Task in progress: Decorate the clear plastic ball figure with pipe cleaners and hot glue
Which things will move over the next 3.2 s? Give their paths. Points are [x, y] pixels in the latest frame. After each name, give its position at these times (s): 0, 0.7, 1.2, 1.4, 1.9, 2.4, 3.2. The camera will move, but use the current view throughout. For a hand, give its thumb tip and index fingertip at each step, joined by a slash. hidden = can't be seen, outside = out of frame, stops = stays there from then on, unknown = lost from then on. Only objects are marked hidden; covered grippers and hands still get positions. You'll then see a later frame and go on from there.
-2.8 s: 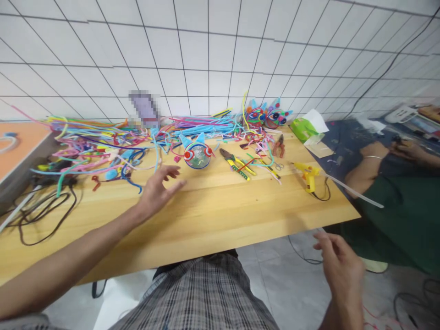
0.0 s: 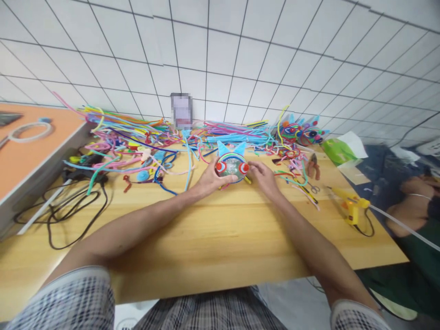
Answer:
right hand: [248, 167]/[244, 164] [241, 178]/[241, 164] [238, 177]/[241, 161] [237, 178]/[240, 160] [238, 176]/[241, 160] [242, 174]/[245, 163] [335, 167]/[332, 166]

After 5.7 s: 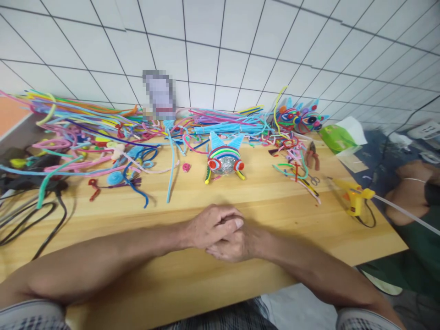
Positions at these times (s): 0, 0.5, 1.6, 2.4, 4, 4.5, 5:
left hand: [242, 222]/[245, 226] [241, 223]/[244, 224] [216, 174]/[204, 158] [220, 174]/[213, 154] [222, 177]/[212, 153] [221, 174]/[213, 153] [214, 169]/[205, 158]
right hand: [207, 248]/[211, 246] [208, 246]/[210, 245] [237, 176]/[244, 160] [233, 170]/[237, 154] [234, 168]/[235, 155] [235, 168]/[235, 155] [245, 164]/[243, 155]

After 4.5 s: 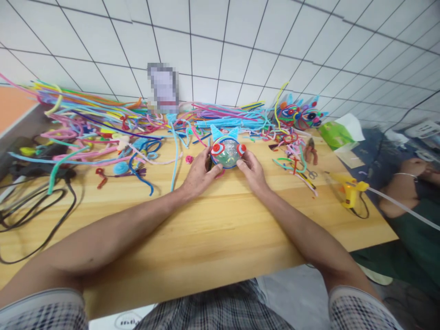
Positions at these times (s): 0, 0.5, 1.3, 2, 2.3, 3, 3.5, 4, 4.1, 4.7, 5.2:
red pipe cleaner: [296, 165] [296, 165] [296, 165] [296, 165] [296, 170] [268, 196] [258, 202] [245, 190] [239, 178] [236, 190] [236, 190]
left hand: [223, 165]/[216, 146] [217, 160]/[207, 150] [230, 184]/[209, 192] [234, 197]/[215, 205] [235, 197]/[216, 205] [240, 209]/[247, 191] [239, 209]/[230, 212] [227, 179]/[226, 183] [218, 167]/[219, 167] [219, 166]/[214, 142] [215, 161]/[212, 148]
right hand: [237, 159]/[236, 149] [246, 156]/[244, 148] [320, 175]/[310, 169] [320, 191]/[320, 195] [297, 179]/[297, 178] [282, 201]/[280, 205] [280, 199]/[280, 205] [269, 189]/[270, 186] [258, 177]/[259, 172] [224, 152]/[224, 156] [258, 169]/[258, 164]

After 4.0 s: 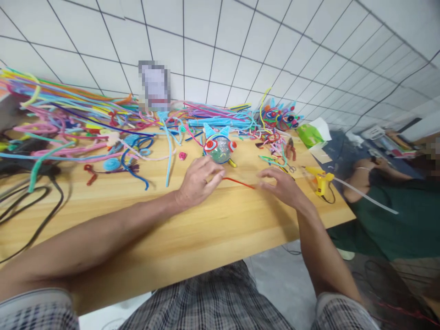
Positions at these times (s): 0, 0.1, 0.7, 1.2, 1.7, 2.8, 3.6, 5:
red pipe cleaner: [236, 182] [232, 171] [228, 182] [228, 182] [228, 182] [236, 182] [230, 170] [222, 163]
left hand: [222, 171]/[220, 174] [213, 160]/[214, 160] [212, 161]/[208, 139] [208, 156]/[205, 144] [210, 160]/[208, 164] [222, 179]/[220, 178] [222, 169]/[219, 172] [216, 160]/[208, 166]
right hand: [257, 180]/[258, 178] [248, 170]/[248, 166] [217, 148]/[216, 152] [247, 163]/[247, 159] [219, 170]/[222, 170] [241, 176]/[240, 180] [236, 173]/[236, 171] [229, 155]/[235, 154]

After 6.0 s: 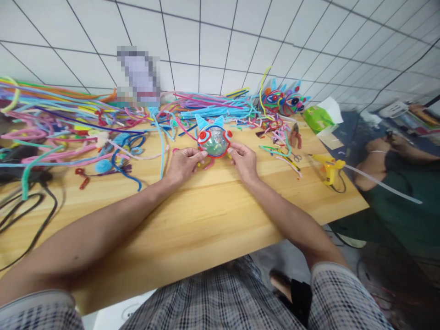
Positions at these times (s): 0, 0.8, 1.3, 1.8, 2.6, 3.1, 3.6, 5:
clear plastic ball figure with blue ears and red eyes: [214, 140] [214, 140] [214, 140] [214, 140] [214, 140] [212, 138] [214, 143] [205, 143]
red pipe cleaner: [217, 157] [213, 158] [221, 176] [228, 187] [226, 176] [237, 147] [247, 136] [212, 148]
left hand: [210, 151]/[201, 161] [204, 145]/[190, 167] [217, 169]/[203, 184] [218, 171]/[203, 185] [221, 171]/[206, 186] [210, 154]/[203, 134] [222, 163]/[205, 129] [214, 157]/[202, 136]
right hand: [227, 148]/[227, 145] [241, 149]/[243, 155] [226, 179]/[230, 186] [284, 180]/[286, 179] [228, 175]/[227, 182] [228, 130]/[233, 140] [244, 124]/[243, 135] [218, 153]/[210, 154]

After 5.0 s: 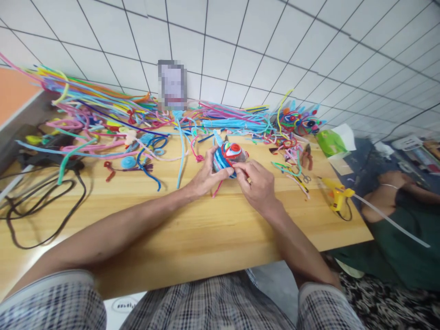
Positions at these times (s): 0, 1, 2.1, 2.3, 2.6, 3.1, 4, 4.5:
clear plastic ball figure with blue ears and red eyes: [228, 158] [230, 153] [237, 153] [234, 153] [233, 153] [237, 155] [244, 151] [235, 149]
red pipe cleaner: [233, 162] [229, 164] [231, 167] [229, 168] [228, 167] [230, 171] [231, 171] [233, 166]
left hand: [233, 171]/[222, 148] [225, 150]/[226, 137] [230, 153]/[230, 140] [227, 154]/[225, 142] [227, 159]/[219, 139] [229, 160]/[224, 138] [219, 164]/[218, 154] [231, 160]/[222, 137]
right hand: [238, 168]/[230, 168] [245, 165]/[246, 163] [247, 165]/[244, 160] [246, 164]/[243, 159] [237, 170]/[239, 155] [240, 170]/[241, 157] [248, 174]/[269, 153] [239, 165]/[240, 152]

